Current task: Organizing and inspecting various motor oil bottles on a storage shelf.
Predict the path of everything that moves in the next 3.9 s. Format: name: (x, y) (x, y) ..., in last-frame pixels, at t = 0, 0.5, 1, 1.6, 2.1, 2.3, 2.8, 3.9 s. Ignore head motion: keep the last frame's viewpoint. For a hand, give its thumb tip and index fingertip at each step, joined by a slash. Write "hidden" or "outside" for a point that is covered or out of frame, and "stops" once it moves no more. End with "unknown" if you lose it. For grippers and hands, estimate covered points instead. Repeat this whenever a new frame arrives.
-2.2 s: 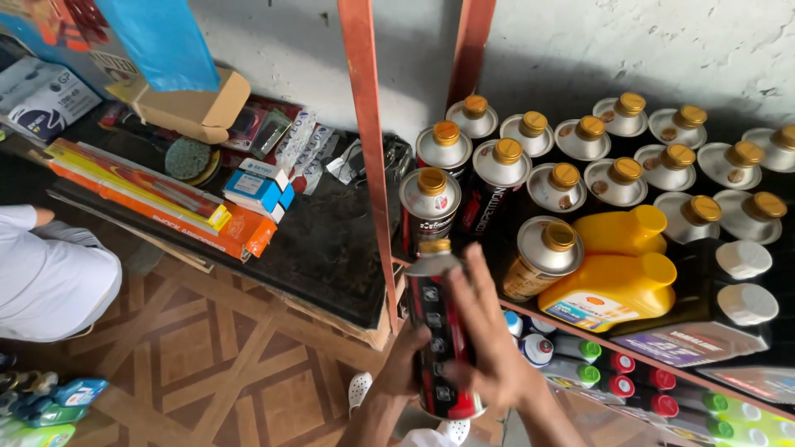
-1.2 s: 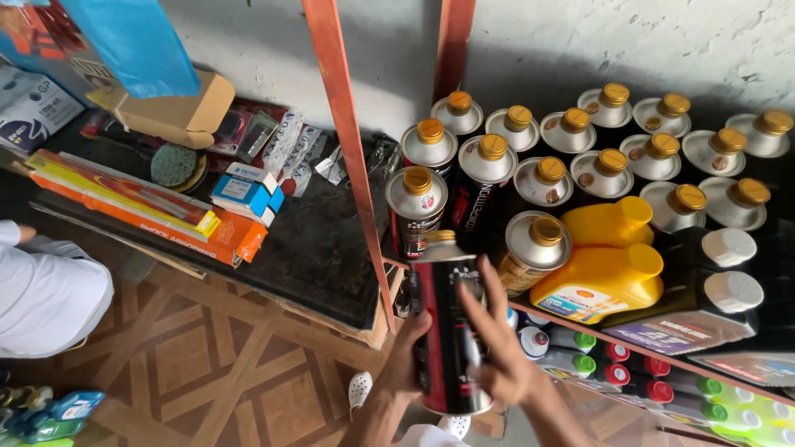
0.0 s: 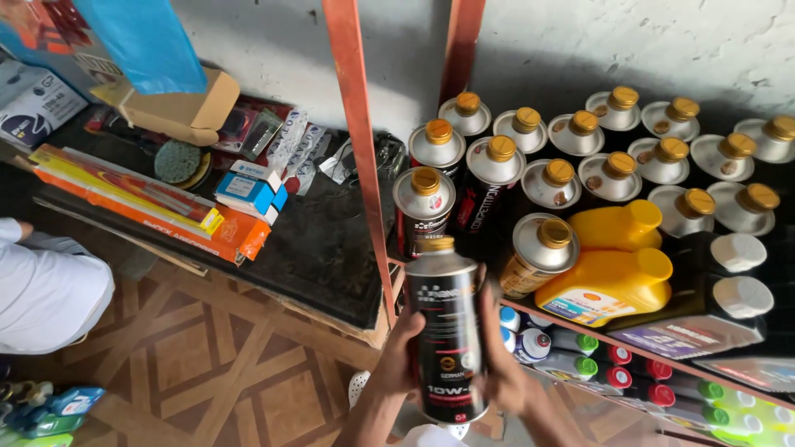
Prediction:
black and red oil can with gold cap: (447, 335) (437, 328) (436, 316) (455, 342) (452, 338) (438, 314) (436, 288) (464, 308)
small dark wiping cloth: (489, 298) (482, 341) (466, 333) (482, 310) (495, 291) (485, 315) (459, 372) (502, 308)
left hand: (419, 318)/(438, 284) (417, 316)/(440, 303) (413, 301)/(433, 293) (443, 319)/(452, 297) (442, 325)/(449, 293) (419, 310)/(414, 268) (448, 309)/(407, 262) (487, 350)/(457, 269)
right hand: (464, 361)/(478, 286) (474, 343)/(478, 315) (482, 416)/(456, 337) (486, 441)/(479, 356) (509, 411)/(493, 296) (508, 392)/(481, 316) (537, 385)/(470, 338) (485, 351)/(503, 287)

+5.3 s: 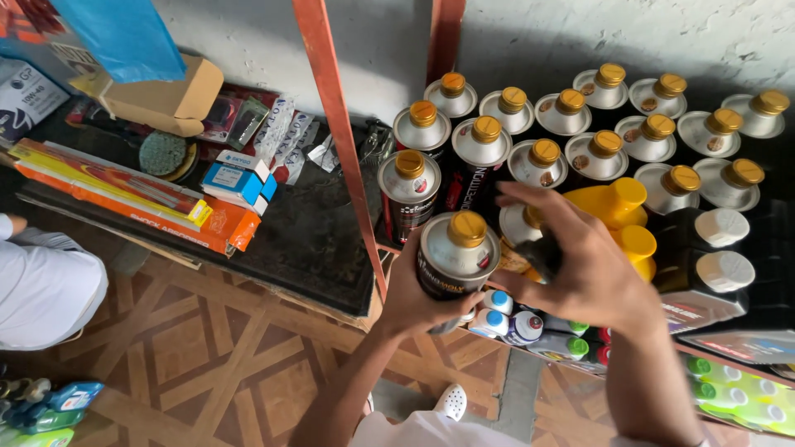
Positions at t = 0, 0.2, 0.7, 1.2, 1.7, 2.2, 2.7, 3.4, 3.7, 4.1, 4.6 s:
black and red oil can with gold cap: (455, 258) (456, 244) (456, 265) (453, 211) (454, 201) (458, 199) (460, 196) (473, 204) (472, 203) (471, 211) (471, 211)
black and red oil can with gold cap: (473, 164) (473, 164) (473, 164) (473, 164) (473, 164) (473, 164) (473, 164) (480, 138) (478, 139) (476, 138) (486, 113)
small dark wiping cloth: (540, 253) (509, 239) hidden hidden hidden hidden hidden hidden hidden hidden hidden
left hand: (479, 298)/(452, 228) (470, 284)/(452, 209) (430, 286)/(452, 225) (471, 261)/(431, 193) (463, 230)/(433, 178) (456, 219)/(447, 183) (455, 220)/(449, 185) (502, 224)/(448, 202) (493, 217)/(449, 205) (485, 221)/(450, 206) (492, 216)/(449, 199)
right hand: (502, 287)/(500, 193) (484, 281)/(463, 179) (468, 272)/(445, 210) (440, 222)/(473, 165) (437, 212)/(479, 162) (432, 222)/(480, 164) (440, 218)/(477, 167) (502, 173)/(470, 122) (507, 172)/(455, 122) (495, 175)/(466, 114) (518, 136)/(481, 71)

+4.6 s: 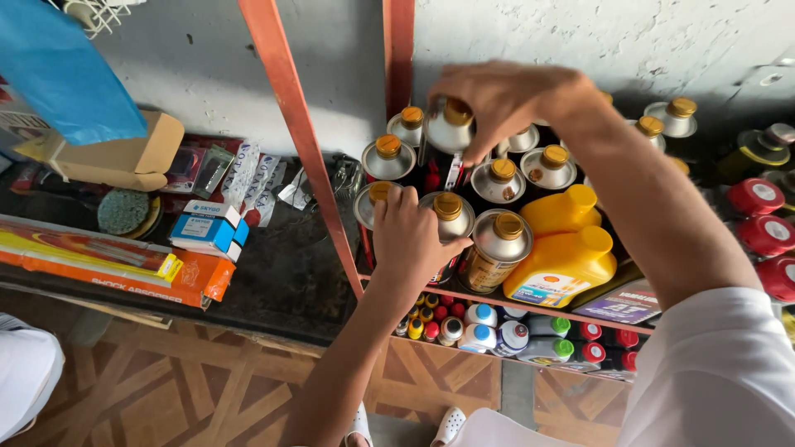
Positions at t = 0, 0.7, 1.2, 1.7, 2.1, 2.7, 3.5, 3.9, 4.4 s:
black and red oil can with gold cap: (446, 147) (568, 181) (499, 315) (453, 294) (448, 320) (441, 332) (409, 333) (423, 325) (453, 323)
small dark wiping cloth: hidden (695, 191) (572, 275) (477, 288) (462, 260) (459, 278) (452, 350) (453, 329) (475, 274)
left hand: (465, 238)/(422, 227) (462, 265)/(423, 213) (489, 373)/(481, 276) (470, 321)/(455, 289) (433, 328)/(451, 304) (418, 339)/(442, 314) (401, 347)/(418, 311) (410, 337)/(421, 299) (440, 333)/(439, 297)
right hand: (478, 164)/(437, 109) (624, 261)/(559, 109) (554, 335)/(490, 240) (486, 303)/(474, 275) (465, 355)/(447, 278) (461, 394)/(437, 305) (475, 422)/(448, 359) (464, 407)/(445, 355) (464, 386)/(462, 296)

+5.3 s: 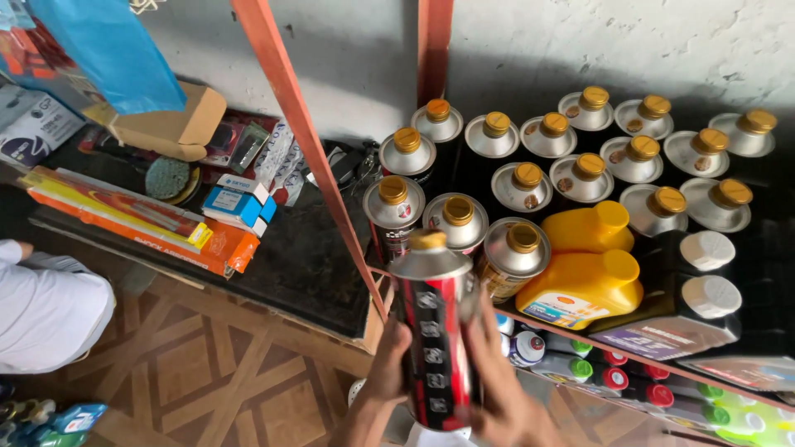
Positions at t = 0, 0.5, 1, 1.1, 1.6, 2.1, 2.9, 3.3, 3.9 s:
black and red oil can with gold cap: (436, 335) (428, 321) (432, 314) (440, 314) (455, 303) (437, 310) (448, 331) (455, 326) (447, 337)
small dark wiping cloth: (470, 304) (467, 307) (476, 349) (473, 350) (458, 359) (446, 366) hidden hidden hidden
left hand: (408, 329)/(434, 291) (389, 311)/(416, 291) (395, 300)/(420, 275) (402, 303)/(432, 280) (467, 338)/(444, 274) (417, 340)/(418, 278) (427, 359)/(437, 288) (467, 365)/(440, 279) (438, 375)/(435, 298)
right hand: (454, 403)/(462, 326) (463, 387)/(471, 311) (450, 430)/(469, 359) (438, 426)/(485, 333) (444, 414)/(498, 327) (454, 407)/(441, 382) (429, 418)/(488, 334) (450, 404)/(495, 317) (480, 379)/(479, 306)

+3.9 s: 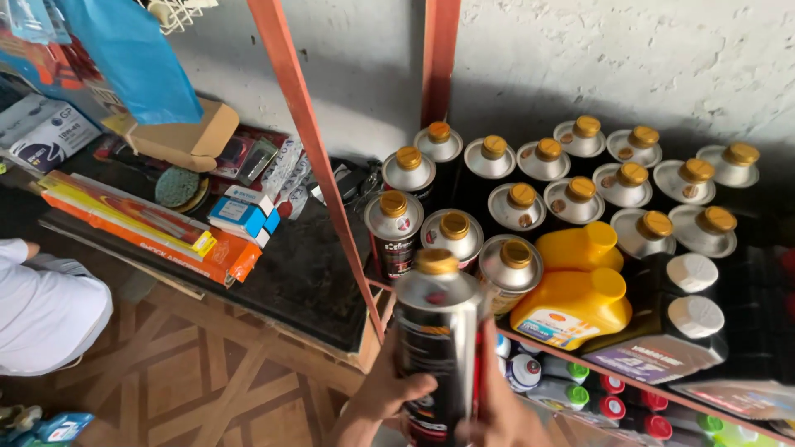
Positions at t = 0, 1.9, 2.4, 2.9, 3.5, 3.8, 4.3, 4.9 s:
black and red oil can with gold cap: (439, 350) (406, 324) (435, 348) (447, 363) (447, 370) (460, 376) (458, 405) (466, 314)
small dark wiping cloth: hidden (425, 411) (459, 388) (505, 358) (500, 369) (505, 355) (470, 371) (563, 285)
left hand: (429, 386)/(428, 312) (428, 367)/(387, 310) (459, 395)/(416, 301) (469, 415)/(437, 313) (460, 432)/(434, 331) (483, 427)/(434, 340) outside/(444, 353) (478, 393)/(457, 264)
right hand: (471, 393)/(471, 321) (464, 417)/(435, 349) (479, 418)/(440, 365) (488, 384)/(479, 328) (479, 380)/(479, 329) (470, 432)/(488, 382) (496, 397)/(465, 353) (554, 331)/(539, 236)

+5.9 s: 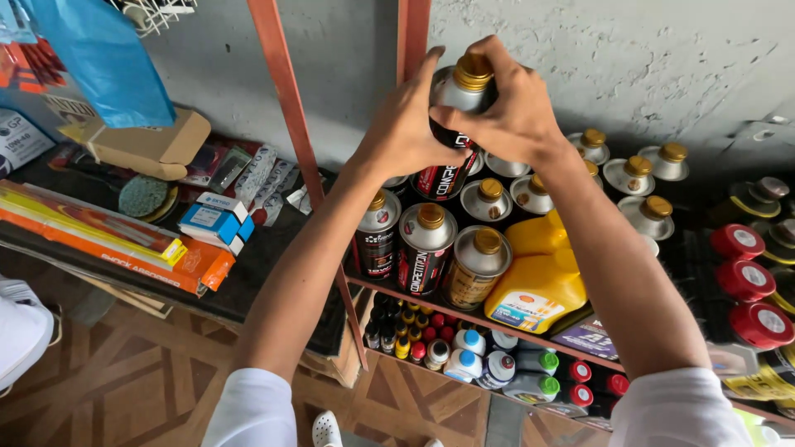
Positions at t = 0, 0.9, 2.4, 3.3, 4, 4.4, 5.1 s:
black and red oil can with gold cap: (453, 132) (445, 152) (439, 194) stops
gold oil can with gold cap: hidden hidden (458, 161) (459, 156) (526, 85) (523, 249) (435, 321)
left hand: (459, 157)/(439, 50) (448, 179)/(427, 73) (442, 208)/(437, 184) (442, 207)/(444, 174) (476, 175)/(449, 74) (485, 341)/(484, 198) (430, 345)/(423, 300)
right hand: (442, 116)/(470, 63) (440, 116)/(454, 102) (464, 180)/(459, 143) (462, 186)/(453, 147) (548, 122)/(560, 12) (574, 317)/(543, 139) (447, 352)/(469, 273)

